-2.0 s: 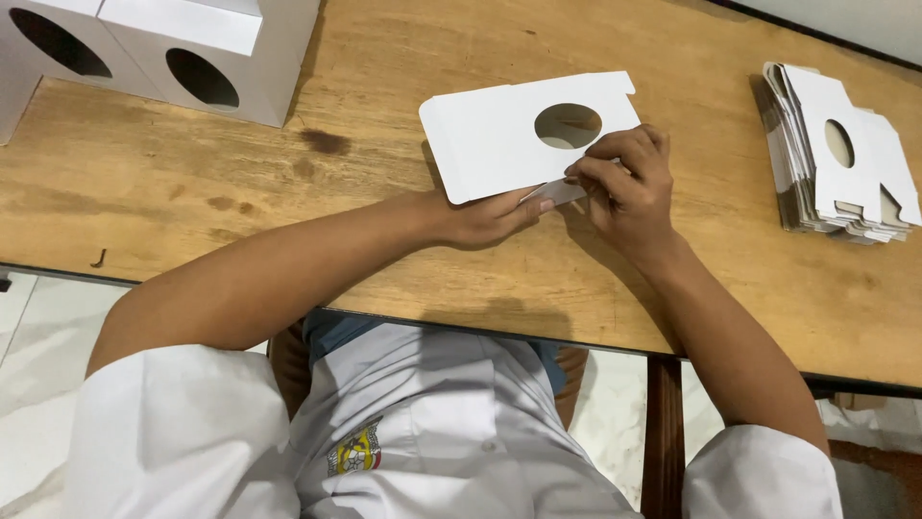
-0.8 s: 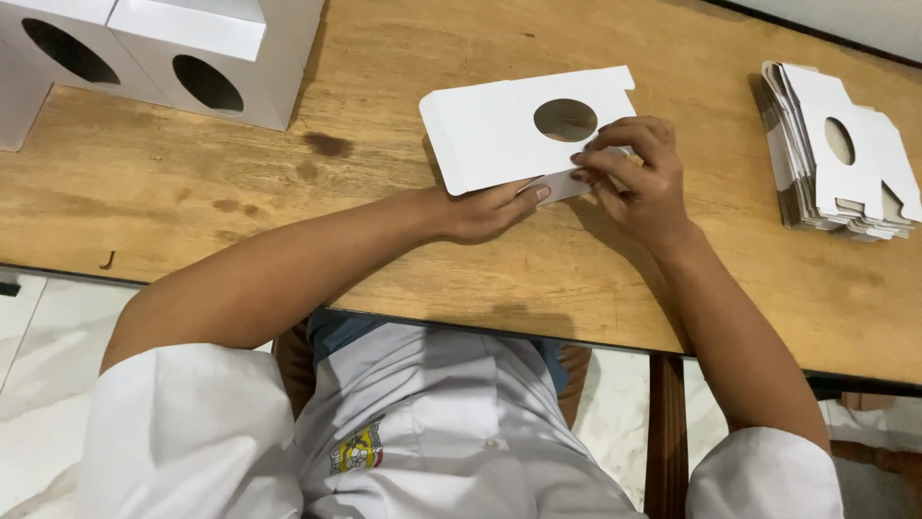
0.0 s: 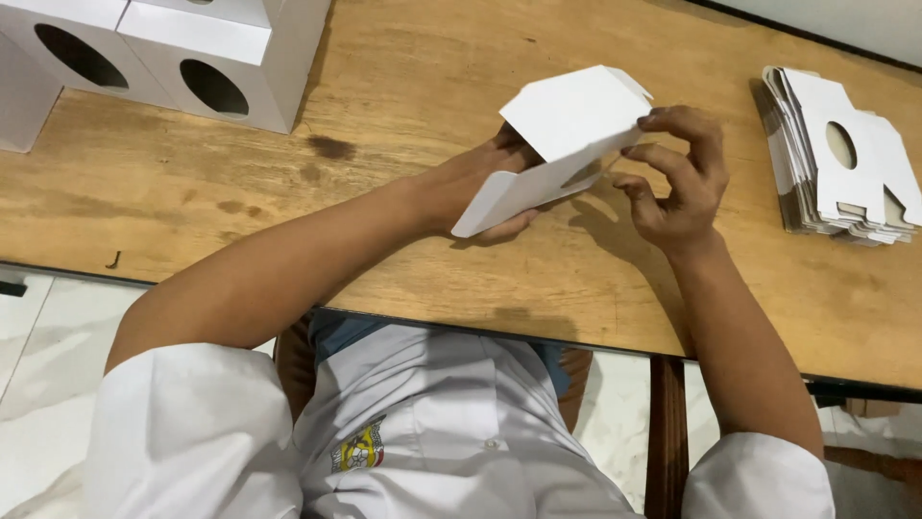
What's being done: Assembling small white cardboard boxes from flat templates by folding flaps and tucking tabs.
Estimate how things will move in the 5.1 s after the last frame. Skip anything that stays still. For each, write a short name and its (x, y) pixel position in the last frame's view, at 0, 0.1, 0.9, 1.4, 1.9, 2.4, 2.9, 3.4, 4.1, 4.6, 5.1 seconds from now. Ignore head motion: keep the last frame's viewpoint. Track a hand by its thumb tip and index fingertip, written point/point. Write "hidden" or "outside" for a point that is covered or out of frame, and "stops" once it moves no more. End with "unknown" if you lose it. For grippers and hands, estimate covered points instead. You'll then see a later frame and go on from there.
white cardboard box with oval window: (565, 137) (576, 145) (587, 142) (571, 106) (540, 145) (557, 130) (577, 116) (589, 116) (599, 122) (588, 107) (593, 115)
left hand: (547, 222)/(542, 184) (540, 227)/(556, 196) (542, 175)/(561, 167) (533, 140)/(533, 75) (489, 65)/(492, 92) (525, 120)/(501, 46) (534, 150)/(556, 122) (550, 164)/(556, 126) (571, 202)/(543, 102) (560, 193)/(546, 99) (574, 217)/(565, 121)
right hand: (613, 182)/(621, 154) (606, 179)/(617, 149) (640, 140)/(643, 146) (647, 137)/(657, 124) (617, 221)/(621, 132) (574, 201)/(592, 149) (584, 180)/(603, 135) (569, 182)/(588, 140) (623, 137)/(616, 138) (584, 157)/(578, 183) (582, 155)/(572, 144)

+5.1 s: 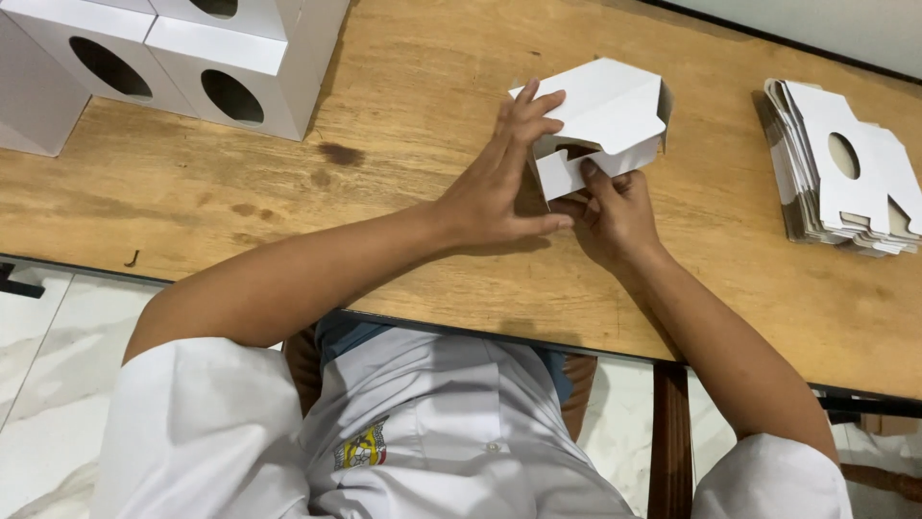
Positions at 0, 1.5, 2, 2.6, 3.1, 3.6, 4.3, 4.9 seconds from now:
white cardboard box with oval window: (594, 124) (595, 157) (597, 156) (568, 155) (551, 147) (570, 152) (565, 152) (572, 117)
left hand: (575, 222)/(566, 130) (547, 196)/(568, 146) (563, 200)/(593, 163) (527, 177)/(542, 122) (498, 152)/(524, 116) (544, 164)/(548, 130) (542, 164)/(545, 118) (543, 139)/(521, 96)
right hand: (583, 162)/(574, 152) (630, 169)/(660, 158) (640, 144)/(662, 145) (587, 171)/(609, 161) (580, 195)/(563, 193) (598, 166)/(628, 169) (596, 183)/(585, 151) (584, 173)/(643, 111)

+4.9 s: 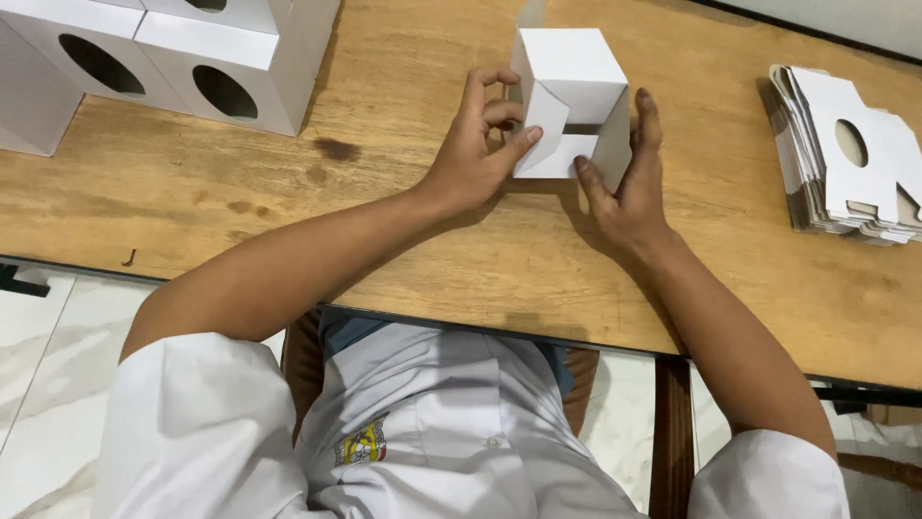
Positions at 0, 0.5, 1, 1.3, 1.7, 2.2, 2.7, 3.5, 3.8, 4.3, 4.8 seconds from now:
white cardboard box with oval window: (569, 107) (561, 112) (555, 104) (554, 105) (555, 104) (558, 112) (553, 96) (548, 116) (551, 115) (565, 152) (541, 180)
left hand: (539, 130)/(517, 86) (544, 165)/(531, 124) (542, 159)/(534, 123) (541, 162)/(532, 123) (543, 159)/(523, 115) (543, 174)/(530, 140) (545, 167)/(516, 166) (560, 193)/(527, 203) (558, 193)/(527, 203) (548, 158)/(516, 163) (530, 105)/(508, 137)
right hand: (583, 164)/(642, 100) (577, 166)/(610, 142) (585, 161)/(619, 155) (580, 158)/(607, 148) (574, 151)/(590, 137) (588, 147)/(622, 97) (570, 176)/(605, 138) (589, 156)/(588, 167) (574, 166)/(577, 172) (638, 154)/(635, 136) (603, 211)/(583, 165)

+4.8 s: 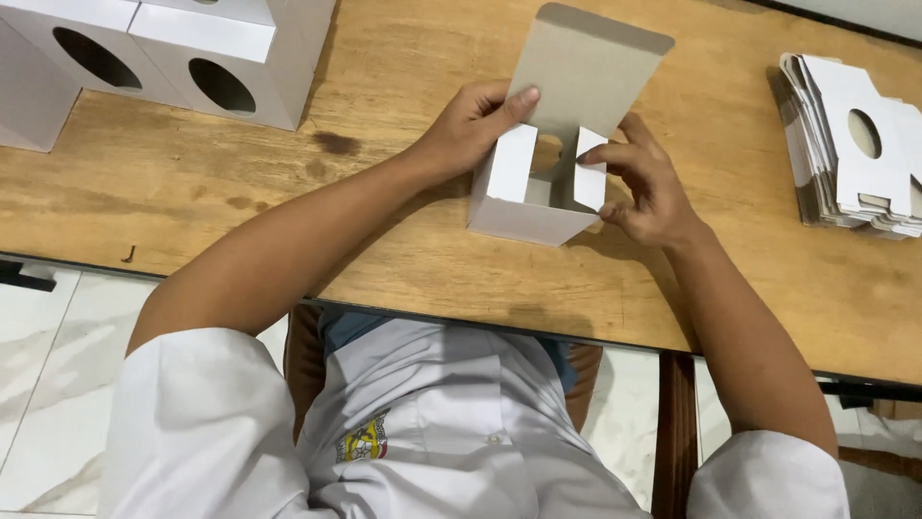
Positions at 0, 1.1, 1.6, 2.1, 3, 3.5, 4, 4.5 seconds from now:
white cardboard box with oval window: (545, 173) (549, 136) (551, 136) (547, 152) (566, 171) (566, 148) (564, 135) (565, 130)
left hand: (534, 96)/(512, 129) (569, 163)/(553, 164) (537, 124)/(524, 57) (532, 176)/(538, 83) (559, 209)/(553, 102) (521, 117)/(544, 100) (531, 117)/(554, 99) (551, 134)/(547, 132)
right hand: (608, 206)/(588, 159) (590, 152)/(585, 155) (603, 146)/(612, 137) (637, 180)/(647, 145) (592, 191)/(585, 178) (617, 159)/(604, 157) (614, 158)/(614, 141) (587, 155)/(585, 141)

